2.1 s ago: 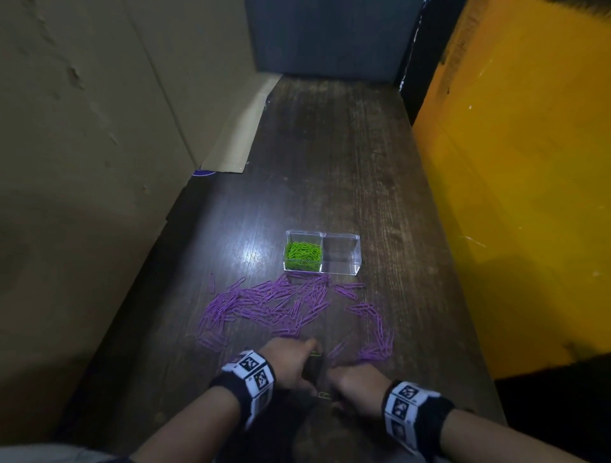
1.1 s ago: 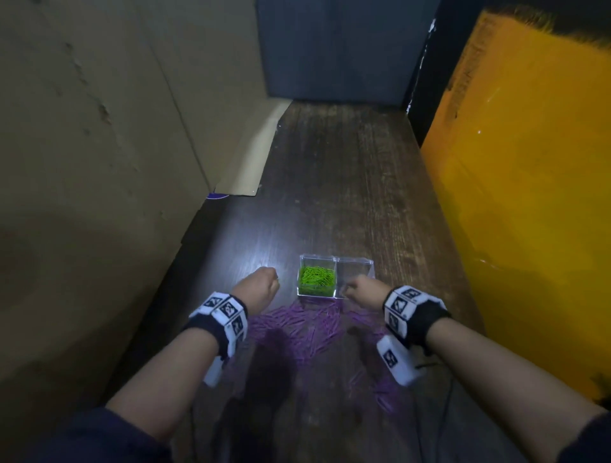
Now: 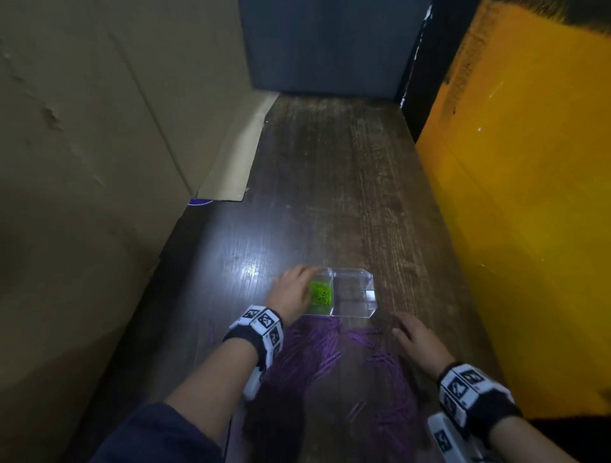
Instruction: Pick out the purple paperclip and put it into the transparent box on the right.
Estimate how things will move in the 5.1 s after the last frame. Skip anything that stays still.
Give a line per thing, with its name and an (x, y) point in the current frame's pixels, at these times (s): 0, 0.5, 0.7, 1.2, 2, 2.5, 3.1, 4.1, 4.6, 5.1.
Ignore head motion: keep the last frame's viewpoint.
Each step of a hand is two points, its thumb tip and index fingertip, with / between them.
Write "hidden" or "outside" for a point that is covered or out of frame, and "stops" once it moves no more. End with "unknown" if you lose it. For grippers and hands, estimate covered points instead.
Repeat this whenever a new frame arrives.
bunch of purple paperclips: (313, 353) (307, 350) (304, 365) (308, 368) (305, 379) (307, 385) (309, 382) (311, 385) (322, 371) (318, 381)
left hand: (305, 287)/(320, 265) (301, 360)/(281, 335) (257, 379)/(226, 357) (276, 370)/(259, 347) (292, 375)/(286, 358) (288, 362)/(288, 357) (286, 359)/(286, 356) (262, 343)/(246, 318) (331, 407)/(305, 351) (302, 424)/(290, 378)
right hand: (394, 329)/(392, 312) (339, 373)/(347, 339) (399, 395)/(418, 362) (339, 366)/(335, 344) (317, 368)/(305, 354) (323, 396)/(315, 359) (312, 374)/(320, 380) (314, 294)/(316, 294) (324, 388)/(329, 344) (343, 441)/(338, 347)

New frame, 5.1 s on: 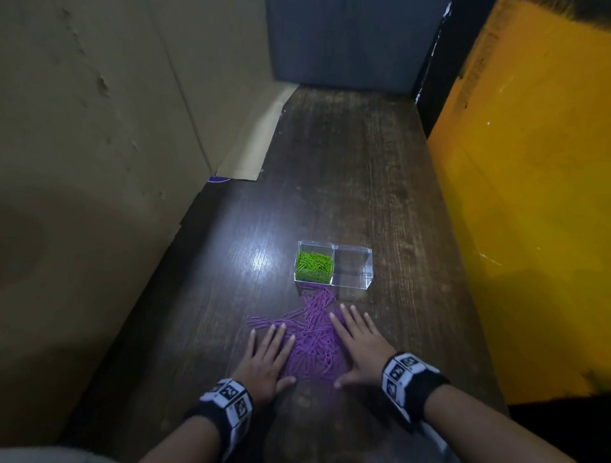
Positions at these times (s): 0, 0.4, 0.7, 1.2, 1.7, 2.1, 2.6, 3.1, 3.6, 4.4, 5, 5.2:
bunch of purple paperclips: (314, 339) (321, 326) (319, 313) (316, 315) (309, 316) (306, 313) (308, 302) (318, 289) (356, 263) (361, 269) stops
left hand: (297, 371)/(289, 334) (315, 354)/(317, 309) (303, 332)/(308, 316) (291, 321)/(296, 310) (291, 321)/(295, 310) (289, 323)/(292, 304) (293, 303)/(304, 283) (317, 257)/(323, 244) (357, 251)/(364, 248) (353, 272)/(340, 267) (353, 249)/(351, 251) (365, 268)/(362, 256)
right hand: (332, 386)/(333, 307) (326, 362)/(331, 297) (330, 334)/(328, 313) (348, 320)/(343, 315) (371, 248)/(361, 244) (351, 255)/(349, 253) (350, 269)/(345, 269) (360, 270)/(357, 271) (330, 350)/(324, 350) (313, 335)/(299, 328) (302, 316)/(297, 324) (306, 323)/(296, 323)

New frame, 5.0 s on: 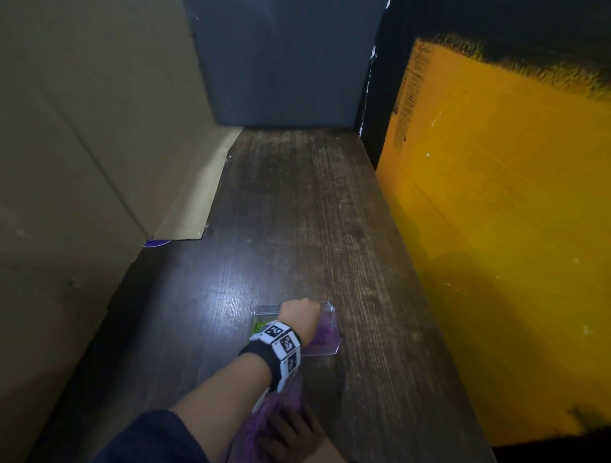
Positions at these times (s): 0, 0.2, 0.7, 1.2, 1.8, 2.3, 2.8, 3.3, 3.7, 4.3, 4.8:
bunch of purple paperclips: (325, 334) (325, 334) (277, 401) (266, 417) (270, 442) (272, 440) (272, 417) (270, 398) (301, 346) (306, 338) (311, 338)
left hand: (310, 313)/(310, 314) (326, 336)/(322, 318) (235, 343)/(239, 331) (254, 454)/(251, 433) outside outside/(257, 385) (268, 427)/(258, 395) (243, 400)/(244, 399) (232, 411)/(233, 409) (229, 414)/(212, 439) (238, 398)/(221, 421)
right hand: (258, 413)/(255, 421) (264, 421)/(254, 420) (293, 409)/(285, 379) (269, 404)/(257, 381) (312, 459)/(309, 411) outside/(270, 387) (273, 435)/(267, 387) (298, 390)/(296, 378) (313, 340)/(314, 335) (309, 326)/(297, 321) (314, 332)/(301, 322)

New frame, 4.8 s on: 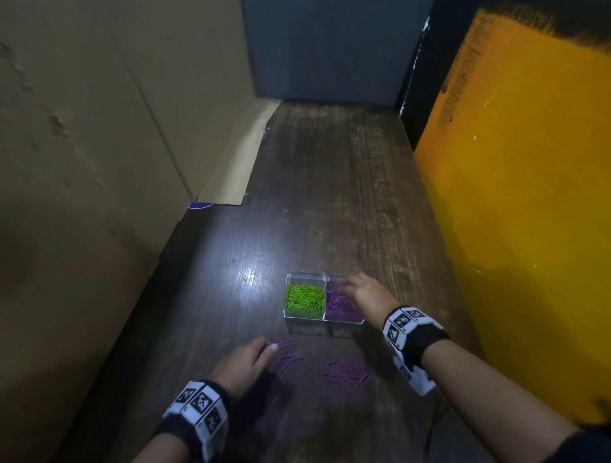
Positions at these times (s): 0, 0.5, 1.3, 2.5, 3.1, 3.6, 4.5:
left hand: (276, 346)/(262, 362) (293, 336)/(293, 342) (360, 266)/(356, 270) (339, 292)/(336, 274) (277, 409)/(271, 361) (278, 396)/(271, 362) (248, 378)/(254, 357)
right hand: (347, 298)/(335, 288) (340, 304)/(326, 298) (370, 317)/(363, 315) (323, 421)/(320, 382) (299, 382)/(290, 344) (285, 385)/(287, 361) (333, 360)/(346, 367)

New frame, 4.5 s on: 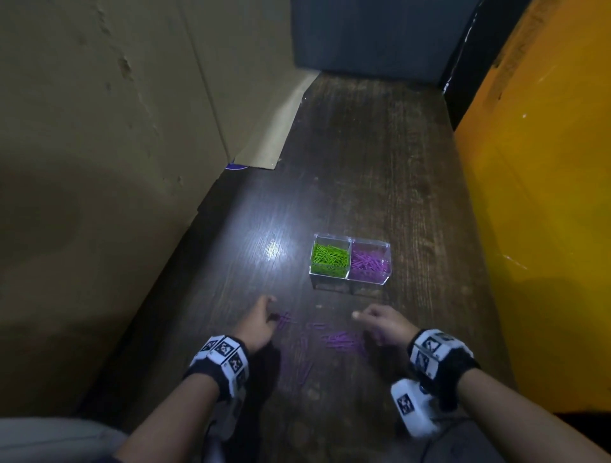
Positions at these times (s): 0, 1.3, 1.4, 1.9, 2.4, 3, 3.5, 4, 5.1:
left hand: (272, 319)/(279, 304) (299, 315)/(293, 315) (293, 309)/(302, 297) (296, 332)/(290, 327) (291, 345)/(288, 328) (296, 325)/(285, 320) (304, 341)/(279, 336) (278, 311)/(270, 316) (313, 350)/(305, 329)
right hand: (352, 313)/(364, 320) (352, 305)/(358, 305) (364, 311)/(363, 317) outside/(462, 434) (390, 372)/(401, 357) (405, 401)/(406, 392) (376, 336)/(378, 330) (353, 329)/(356, 327) (335, 331)/(341, 329)

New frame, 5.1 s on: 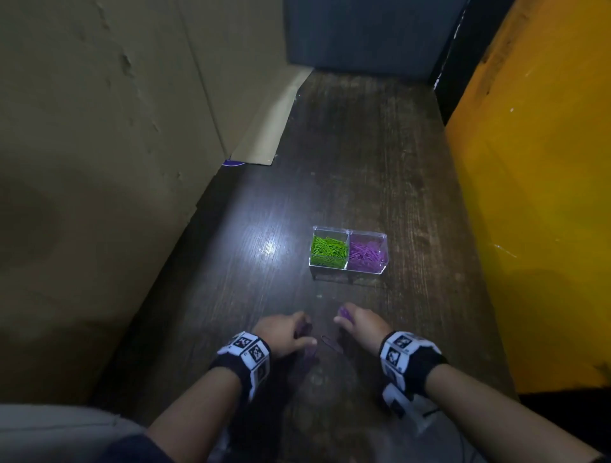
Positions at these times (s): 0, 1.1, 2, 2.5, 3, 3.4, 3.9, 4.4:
clear two-compartment plastic box: (348, 250) (348, 250) (348, 250) (348, 250) (348, 250) (348, 250) (348, 250) (345, 292)
bunch of purple paperclips: (368, 255) (368, 255) (368, 255) (368, 255) (368, 255) (368, 255) (364, 254) (366, 294)
left hand: (315, 336)/(307, 318) (300, 297)/(297, 296) (295, 263)/(302, 263) (328, 234)/(334, 235) (377, 244)/(378, 236) (371, 273)/(364, 256) (320, 228)/(313, 218) (309, 267)/(301, 260)
right hand: (336, 319)/(341, 317) (367, 245)/(364, 242) (357, 245)/(360, 243) (355, 272)/(355, 269) (387, 250)/(390, 230) (375, 259)/(389, 237) (383, 240)/(377, 239) (386, 273)/(379, 279)

